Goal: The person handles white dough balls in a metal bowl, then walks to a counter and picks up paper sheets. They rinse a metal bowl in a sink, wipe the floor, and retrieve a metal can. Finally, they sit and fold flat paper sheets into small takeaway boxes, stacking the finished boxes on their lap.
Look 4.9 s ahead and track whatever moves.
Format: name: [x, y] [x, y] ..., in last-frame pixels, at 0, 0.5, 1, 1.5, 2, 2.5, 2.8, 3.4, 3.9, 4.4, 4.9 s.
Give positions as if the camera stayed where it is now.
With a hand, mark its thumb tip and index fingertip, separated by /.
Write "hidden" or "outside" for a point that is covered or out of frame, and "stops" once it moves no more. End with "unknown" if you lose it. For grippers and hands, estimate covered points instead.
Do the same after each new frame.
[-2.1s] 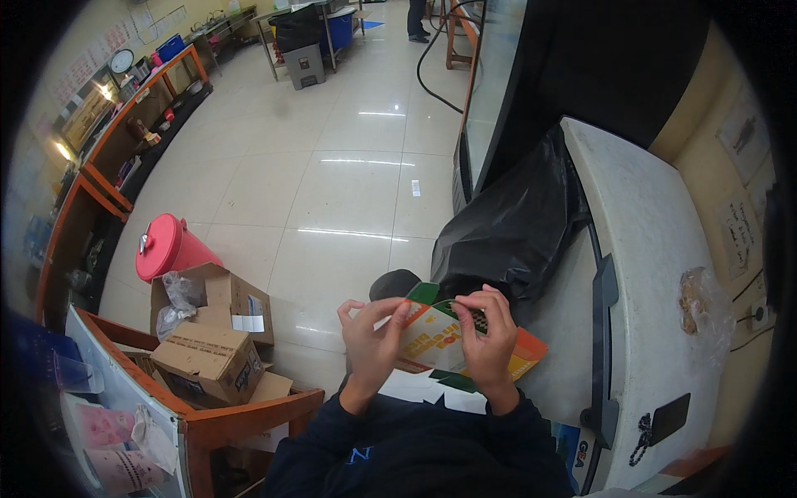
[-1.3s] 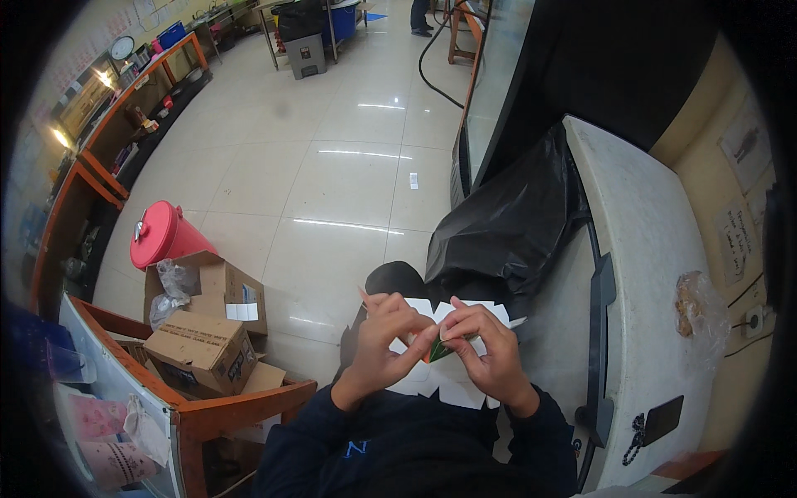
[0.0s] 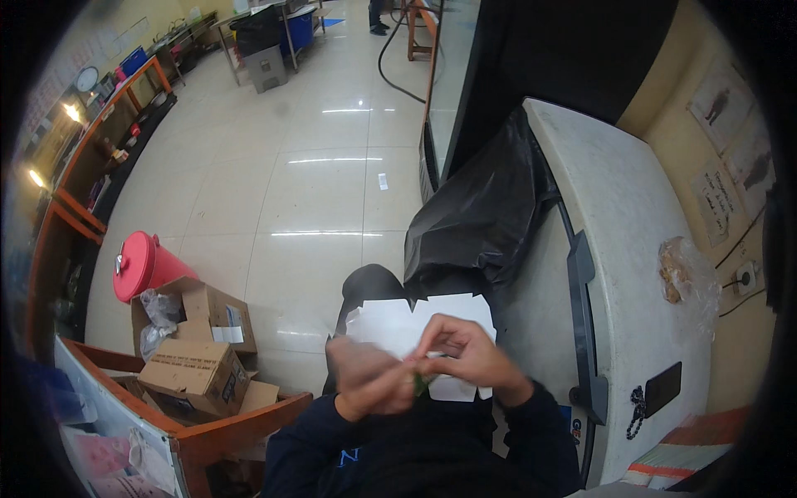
printed paper takeaway box: [405, 373] [406, 344] [395, 281] [382, 305] [420, 289] [470, 283] [509, 316] [455, 274] [425, 306] [393, 306] [407, 321]
left hand: [413, 374]/[411, 369] [393, 311]/[377, 325] [369, 299]/[371, 289] [411, 320]/[401, 322] [430, 338]/[423, 332] [456, 300]/[446, 295] [485, 331]/[480, 311] [420, 304]/[398, 275] [394, 300]/[392, 284] [390, 341]/[374, 311] [395, 354]/[390, 317]
right hand: [420, 372]/[416, 353] [438, 290]/[436, 304] [410, 343]/[418, 328] [427, 330]/[438, 327] [446, 343]/[466, 344] [465, 332]/[492, 294] [512, 322]/[527, 303] [446, 354]/[467, 316] [467, 350]/[488, 334] [467, 343]/[474, 340] [450, 339]/[453, 321]

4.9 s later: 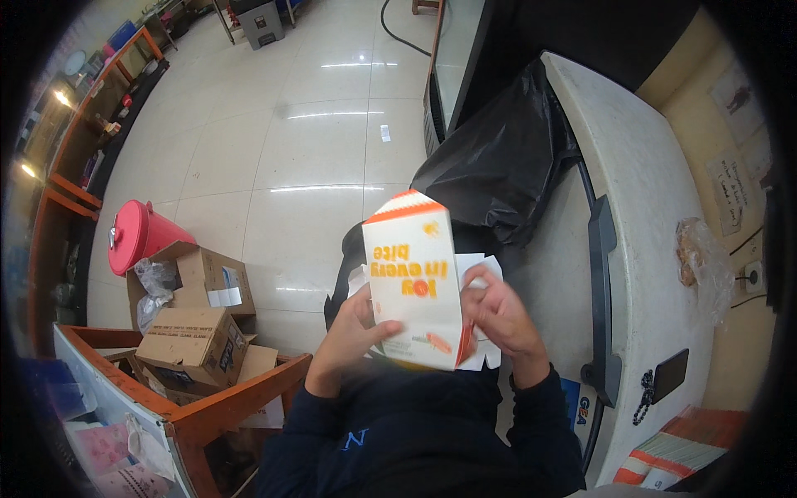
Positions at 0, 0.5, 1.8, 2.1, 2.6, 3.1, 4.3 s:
printed paper takeaway box: [415, 284] [419, 256] [444, 273] [453, 271] [439, 277] [443, 303] [401, 295]
left hand: [400, 321]/[395, 279] [405, 294]/[402, 282] [423, 305]/[444, 299] [416, 318]/[415, 288] [414, 280]/[404, 293] [423, 305]/[417, 287] [419, 283]/[416, 271]
right hand: [462, 306]/[465, 286] [427, 329]/[444, 307] [402, 355]/[388, 331] [434, 298]/[452, 276] [434, 309]/[431, 299] [474, 253]/[480, 226] [419, 298]/[425, 276]

